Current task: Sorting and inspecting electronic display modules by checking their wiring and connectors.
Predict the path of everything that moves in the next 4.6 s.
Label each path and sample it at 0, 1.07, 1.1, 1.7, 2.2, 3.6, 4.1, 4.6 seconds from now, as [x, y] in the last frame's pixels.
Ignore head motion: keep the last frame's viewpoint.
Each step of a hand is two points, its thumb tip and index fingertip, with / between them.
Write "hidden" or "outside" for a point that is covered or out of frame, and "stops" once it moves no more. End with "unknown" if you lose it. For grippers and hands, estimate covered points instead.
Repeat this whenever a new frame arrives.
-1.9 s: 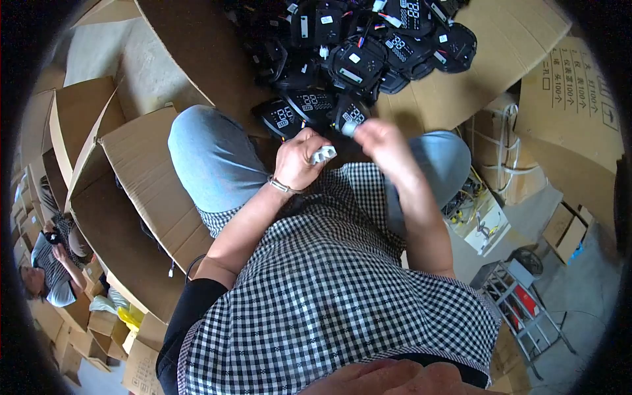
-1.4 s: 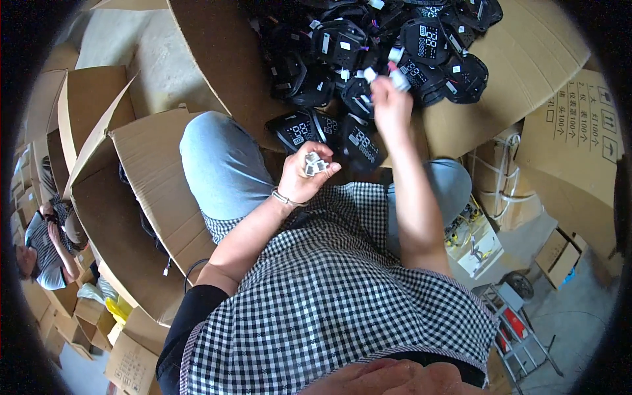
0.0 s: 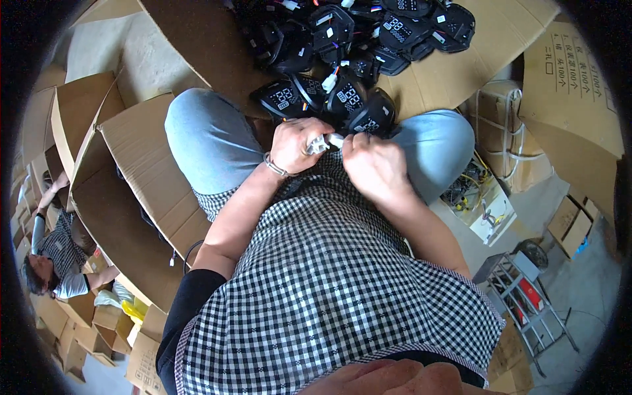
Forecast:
grey test plug with wires: [336, 140] [356, 64] [359, 52] [311, 59] [293, 31] [327, 130] [329, 136] [325, 143]
bunch of black display modules: [311, 96] [306, 129] [303, 125] [281, 146] [279, 126] hidden hidden hidden
black display module: [371, 115] [336, 105] [333, 97] [327, 118] [311, 114] hidden hidden hidden
black display module: hidden hidden hidden hidden hidden [321, 90] [311, 95] [311, 100]
left hand: [323, 143]/[328, 134] [317, 98]/[317, 77] [314, 96]/[314, 75] [293, 88]/[307, 62] [249, 52]/[250, 52] [321, 135]/[329, 112] [323, 142]/[325, 124] [321, 151]/[323, 134]
right hand: [356, 153]/[358, 153] [374, 78]/[369, 78] [380, 68]/[372, 67] [320, 55]/[318, 55] [311, 27]/[304, 33] [334, 130]/[327, 125] [336, 136]/[341, 137] [328, 145]/[332, 146]

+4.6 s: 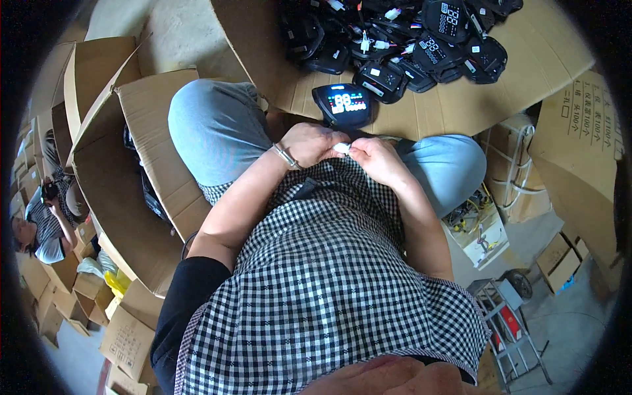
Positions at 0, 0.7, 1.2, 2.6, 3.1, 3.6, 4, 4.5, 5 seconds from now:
grey test plug with wires: [349, 149] [371, 66] [364, 162] [390, 90] [362, 134] [387, 135] [366, 154] [393, 72] [380, 54]
black display module: [343, 105] [346, 104] [357, 92] [362, 98] [364, 94] [366, 97] [365, 98] [364, 97] [368, 100]
black display module: [381, 81] [383, 77] [345, 110] [332, 101] [332, 102] [332, 101] [333, 101] [327, 92] [332, 95]
black display module: hidden hidden [393, 63] [389, 66] [403, 120] [396, 125] [395, 143] [351, 120] hidden
left hand: [344, 157]/[349, 140] [351, 139]/[348, 131] [353, 158]/[378, 141] [346, 138]/[353, 133] [357, 137]/[367, 117] [357, 139]/[359, 127] [346, 151]/[363, 141] [342, 117]/[340, 106] [352, 128]/[352, 118]
right hand: [351, 152]/[354, 153] [377, 70]/[378, 67] [372, 166]/[371, 160] [397, 93]/[397, 91] [366, 138]/[367, 134] [384, 146]/[382, 144] [374, 158]/[377, 162] [392, 81]/[390, 87] [387, 60]/[387, 58]

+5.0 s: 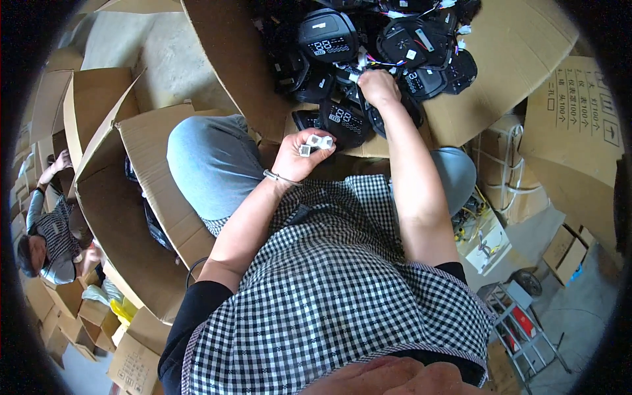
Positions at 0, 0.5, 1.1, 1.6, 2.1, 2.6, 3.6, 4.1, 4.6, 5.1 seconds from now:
grey test plug with wires: [354, 77] [352, 141] [350, 171] [355, 165] [346, 164] [348, 106] [348, 169] [361, 175] [342, 173] [335, 168]
black display module: [344, 121] [320, 117] [303, 131] [298, 131] [296, 133] [292, 127] [296, 132] [294, 130] [292, 129] [287, 128]
black display module: [329, 37] [332, 106] [340, 126] [337, 123] [342, 121] [330, 114] [330, 122] [339, 125] [343, 124] [343, 122]
black display module: [372, 91] [372, 91] [372, 91] [372, 91] [372, 91] [378, 80] [369, 125] [368, 145] [373, 147] [376, 144]
left hand: [332, 149]/[331, 140] [329, 165]/[335, 153] [336, 172]/[349, 159] [335, 163]/[336, 155] [333, 177]/[336, 158] [329, 159]/[327, 148] [337, 177]/[337, 167] [332, 169]/[336, 160] [323, 170]/[328, 162] [319, 168]/[331, 156]
right hand: [362, 82]/[362, 80] [360, 149]/[358, 141] [334, 169]/[332, 157] [368, 174]/[371, 174] [358, 162]/[359, 164] [357, 104]/[357, 101] [339, 166]/[346, 130] [360, 184]/[362, 187] [346, 179]/[348, 187] [335, 174]/[337, 181]

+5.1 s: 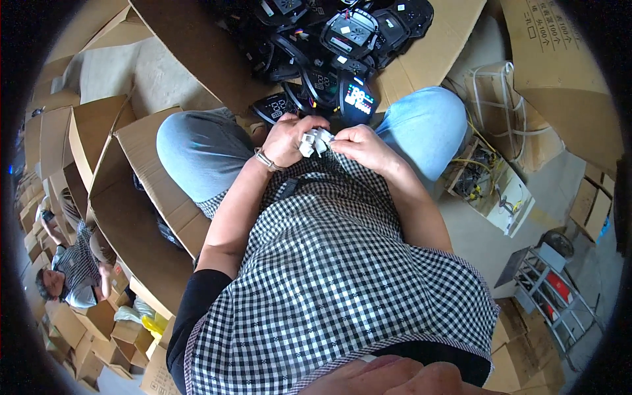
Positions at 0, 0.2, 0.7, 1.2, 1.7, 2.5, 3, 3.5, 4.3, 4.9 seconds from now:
grey test plug with wires: [329, 139] [344, 107] [368, 22] [361, 7] [347, 36] [347, 140] [342, 129] [342, 118] [372, 55] [373, 110]
black display module: [272, 108] [273, 81] [100, 206] hidden hidden hidden hidden hidden hidden hidden
black display module: [319, 85] [303, 74] [111, 200] hidden hidden hidden hidden hidden hidden hidden
black display module: [357, 99] [331, 89] [123, 192] hidden hidden hidden hidden hidden hidden hidden
black display module: hidden hidden [353, 74] [353, 74] [342, 76] [337, 105] [339, 103] [333, 104] [341, 93] [347, 85]
black display module: hidden hidden [347, 71] [347, 71] [347, 71] [347, 71] [347, 71] [347, 71] [383, 36] [349, 72]
left hand: [313, 142]/[323, 127] [291, 115]/[289, 98] [94, 237]/[94, 240] [147, 196]/[127, 205] [313, 92]/[303, 62] [340, 150]/[344, 136] [337, 144]/[340, 133] [336, 143]/[332, 135] [346, 99]/[345, 76] [352, 119]/[354, 112]
right hand: [330, 146]/[334, 153] [348, 115]/[347, 123] [365, 27]/[365, 27] [358, 7]/[360, 7] [349, 43]/[349, 43] [363, 142]/[364, 143] [363, 129]/[361, 130] [362, 109]/[362, 113] [373, 61]/[371, 50] [380, 118]/[378, 116]

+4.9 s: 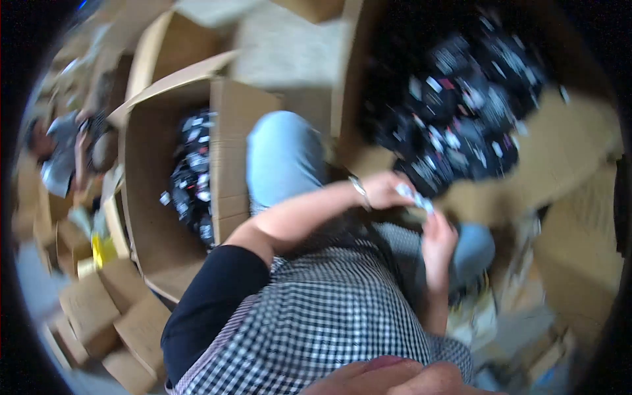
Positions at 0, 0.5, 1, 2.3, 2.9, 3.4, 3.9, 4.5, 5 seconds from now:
grey test plug with wires: [427, 205] [398, 217] [433, 137] [416, 210] [458, 146] [469, 160] [403, 205] [407, 197] [406, 198]
black display module: [413, 175] [386, 173] [386, 175] [389, 167] [385, 169] hidden hidden [386, 161] [315, 148]
black display module: [432, 173] [420, 181] [419, 181] [417, 174] [412, 182] hidden hidden [420, 149] [424, 150]
black display module: [437, 142] [437, 142] [463, 144] [432, 168] [428, 166] [433, 156] [427, 149] [430, 157] [435, 161]
black display module: hidden hidden hidden [463, 155] [458, 149] [467, 149] [451, 168] stops
left hand: [410, 203]/[413, 199] [394, 217]/[392, 212] [390, 219]/[394, 211] [404, 200]/[410, 194] [389, 201]/[400, 199] [403, 191]/[408, 181] [408, 191]/[414, 178] [398, 189]/[402, 186] [396, 187]/[407, 183]
right hand: [429, 213]/[427, 211] [409, 222]/[406, 223] [439, 140]/[439, 141] [418, 215]/[416, 217] [458, 145]/[454, 149] [459, 164]/[460, 160] [413, 212]/[411, 205] [410, 200]/[404, 209] [404, 203]/[398, 210]

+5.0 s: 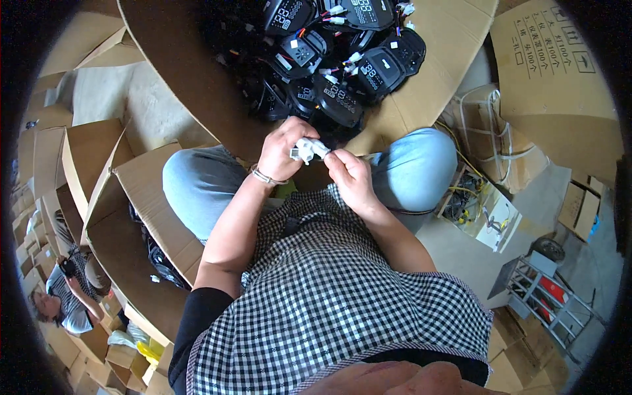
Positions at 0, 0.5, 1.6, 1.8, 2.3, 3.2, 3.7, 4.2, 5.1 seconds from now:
grey test plug with wires: [323, 151] [329, 108] [341, 90] [335, 146] [330, 151] [322, 164] [340, 89] [335, 89] [321, 164]
black display module: [214, 165] [139, 220] hidden hidden hidden hidden hidden hidden hidden
black display module: [306, 97] [85, 209] hidden hidden hidden hidden hidden hidden hidden
black display module: [322, 101] [105, 212] hidden hidden hidden hidden hidden hidden hidden
black display module: [339, 100] [98, 188] hidden hidden hidden hidden hidden hidden hidden
black display module: hidden [336, 111] [327, 112] [325, 114] [324, 116] [306, 127] [305, 129] [286, 104] [288, 114]
black display module: hidden hidden hidden hidden hidden [333, 106] [332, 106] [319, 99] [322, 125]
left hand: [308, 147]/[312, 138] [90, 266]/[87, 264] [280, 139]/[281, 108] [325, 158]/[338, 128] [323, 157]/[329, 145] [318, 174]/[319, 171] [322, 182]/[327, 176] [303, 132]/[306, 119] [310, 171]/[319, 161]
right hand: [323, 158]/[324, 167] [330, 113]/[330, 118] [349, 93]/[357, 89] [336, 154]/[337, 152] [341, 156]/[341, 154] [334, 165]/[335, 163] [341, 93]/[341, 97] [334, 100]/[333, 98] [331, 165]/[328, 165]

